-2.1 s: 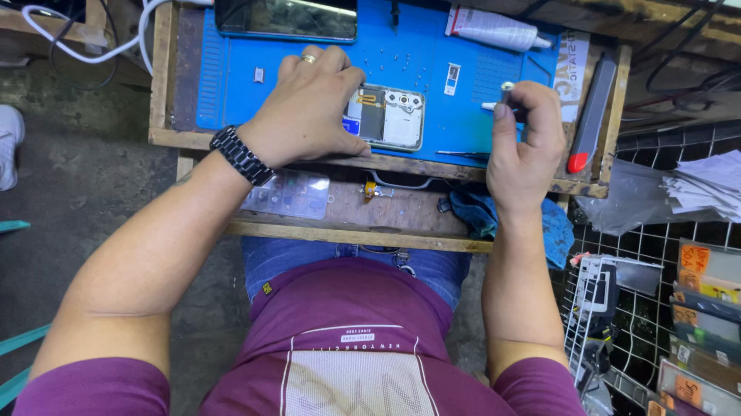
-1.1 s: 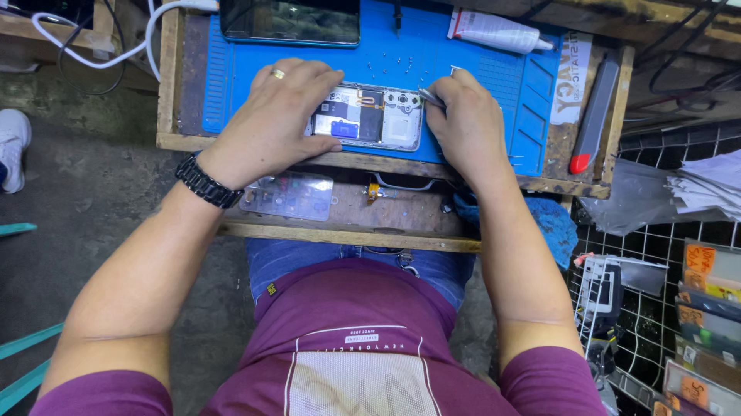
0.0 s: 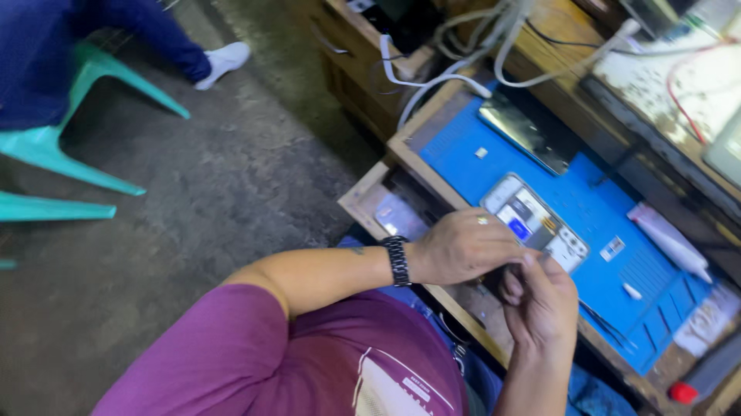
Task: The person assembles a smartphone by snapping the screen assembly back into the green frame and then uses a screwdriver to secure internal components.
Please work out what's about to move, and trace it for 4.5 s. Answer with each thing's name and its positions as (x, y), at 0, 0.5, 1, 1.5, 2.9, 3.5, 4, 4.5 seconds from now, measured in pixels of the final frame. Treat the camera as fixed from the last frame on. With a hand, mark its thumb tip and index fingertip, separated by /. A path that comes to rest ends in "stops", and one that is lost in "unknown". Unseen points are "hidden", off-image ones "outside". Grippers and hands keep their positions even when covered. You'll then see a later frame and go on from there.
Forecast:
green-framed smartphone with open back: (534, 224) (534, 224) (534, 224) (534, 224) (534, 224) (534, 224) (531, 243) (535, 247)
metal precision screwdriver: (535, 261) (590, 272) (599, 270) (601, 271) (591, 215) (569, 193) (558, 194) (545, 195)
left hand: (513, 260)/(530, 253) (520, 221)/(526, 223) (536, 231)/(543, 242) (539, 239)/(542, 251) (530, 217)/(528, 208) (508, 195)/(525, 198) (517, 201)/(522, 197) (512, 253)/(516, 227)
right hand: (529, 256)/(518, 254) (611, 286)/(620, 262) (634, 291)/(618, 267) (637, 289)/(617, 269) (578, 215)/(611, 204) (561, 197)/(578, 188) (550, 195)/(569, 195) (544, 192)/(565, 192)

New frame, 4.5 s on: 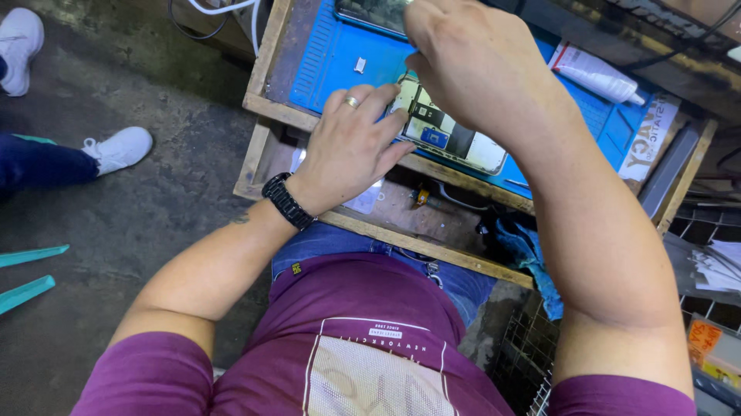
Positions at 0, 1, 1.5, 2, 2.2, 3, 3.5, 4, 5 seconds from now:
green-framed smartphone with open back: (446, 127) (449, 131) (448, 130) (442, 132) (445, 127) (450, 141) (436, 184) (440, 158) (452, 132)
metal precision screwdriver: (411, 64) (409, 70) (409, 73) (405, 72) (510, 25) (584, 139) (542, 201) (556, 179) (529, 148)
left hand: (410, 149)/(403, 117) (412, 147)/(402, 119) (410, 148)/(401, 121) (410, 150)/(399, 122) (406, 147)/(399, 117) (430, 125)/(446, 88) (396, 187)/(413, 161) (425, 95)/(418, 93) (416, 148)/(424, 153)
right hand: (409, 59)/(433, 49) (418, 67)/(442, 52) (419, 57)/(426, 45) (412, 52)/(411, 36) (499, 40)/(515, 22) (559, 142)/(567, 117) (494, 212)/(499, 191) (504, 187)/(513, 169) (493, 155)/(592, 110)

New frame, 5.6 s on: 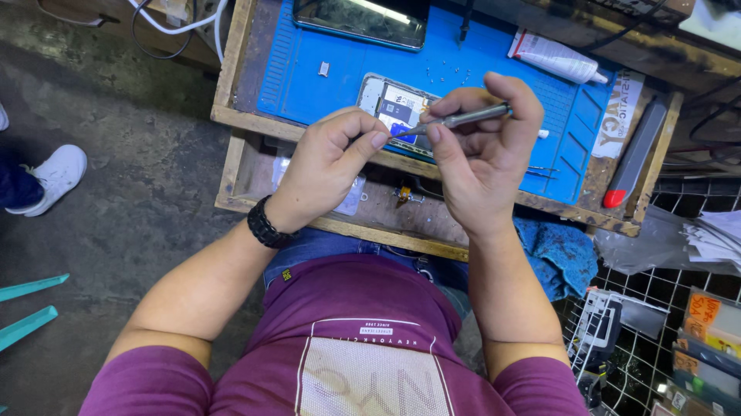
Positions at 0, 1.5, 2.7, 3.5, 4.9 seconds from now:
green-framed smartphone with open back: (415, 118) (411, 123) (413, 130) (424, 121) (412, 80)
metal precision screwdriver: (461, 118) hidden hidden (589, 97) (509, 136)
left hand: (383, 136)/(385, 137) (383, 135)/(374, 72) (383, 141)/(379, 83) (388, 140)/(424, 79) (355, 72)/(431, 88)
right hand: (430, 128)/(489, 86) (383, 72)/(401, 59) (387, 80)/(403, 69) (576, 94)/(596, 99) (499, 128)/(499, 107)

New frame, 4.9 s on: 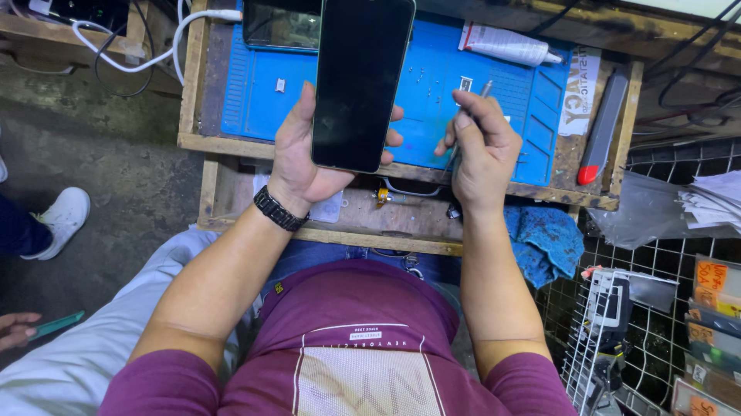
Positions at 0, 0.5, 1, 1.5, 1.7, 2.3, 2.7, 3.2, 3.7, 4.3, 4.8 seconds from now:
green-framed smartphone with open back: (361, 81) (380, 109) (387, 103) (391, 98) (389, 92) (393, 77) (385, 62) (372, 60) (367, 61) stops
metal precision screwdriver: (469, 121) (430, 157) (435, 156) (433, 153) (435, 144) (467, 119) (437, 136) (389, 154) (377, 148) (389, 153) (387, 157)
left hand: (300, 84)/(381, 86) (327, 101)/(401, 123) (328, 100)/(404, 116) (334, 95)/(404, 114) (332, 95)/(394, 95) (333, 82)/(401, 82) (328, 64)/(389, 68) (314, 61)/(385, 61) (307, 61)/(380, 62) stops
right hand: (458, 115)/(454, 94) (420, 123)/(417, 124) (431, 120)/(427, 118) (434, 109)/(429, 104) (417, 155)/(407, 133) (419, 137)/(443, 103) (402, 139)/(406, 117) (366, 158)/(360, 137) (353, 152)/(352, 130) (364, 157)/(362, 134) (364, 161)/(360, 138)

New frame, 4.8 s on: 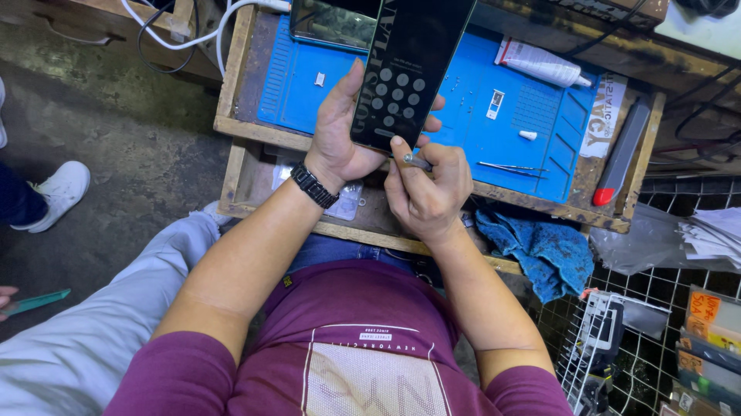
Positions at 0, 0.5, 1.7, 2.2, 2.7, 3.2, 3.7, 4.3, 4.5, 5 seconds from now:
green-framed smartphone with open back: (410, 67) (411, 68) (416, 69) (420, 70) (422, 71) (422, 69) (425, 69) (420, 71) (423, 76) (432, 83)
metal precision screwdriver: (418, 162) (417, 162) (482, 97) (473, 95) (476, 93) (474, 93) (475, 92) (472, 98) (488, 69) (529, 49)
left hand: (351, 60)/(422, 69) (352, 61)/(424, 69) (355, 61)/(418, 70) (359, 63)/(427, 73) (362, 62)/(428, 74) (363, 62)/(427, 73) (365, 63)/(431, 76) (364, 58)/(434, 74) (369, 59)/(438, 82) (378, 64)/(442, 90)
right hand: (394, 163)/(395, 141) (392, 162)/(394, 141) (436, 111)/(469, 63) (446, 109)/(470, 59) (446, 105)/(472, 55) (445, 107)/(474, 52) (448, 107)/(479, 53) (478, 71)/(489, 37) (490, 57)/(512, 6) (488, 69)/(507, 35)

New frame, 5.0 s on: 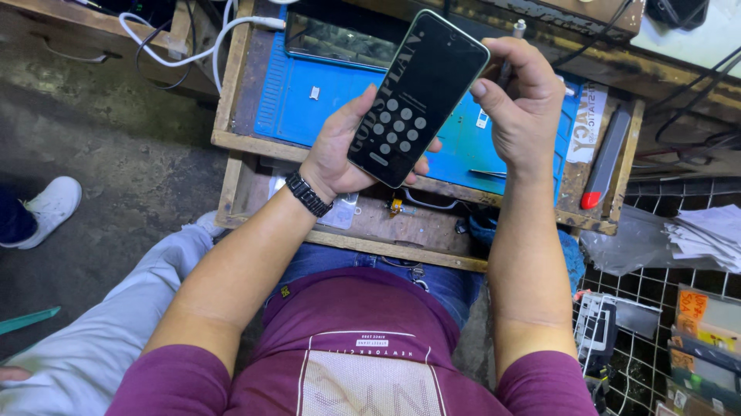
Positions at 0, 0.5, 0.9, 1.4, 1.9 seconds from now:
metal precision screwdriver: (508, 64) (509, 66) (510, 70) (511, 73) (518, 80)
right hand: (471, 84)/(487, 51) (473, 86)/(492, 47) (476, 85)/(492, 51) (472, 92)/(490, 56) (480, 101)/(499, 63)

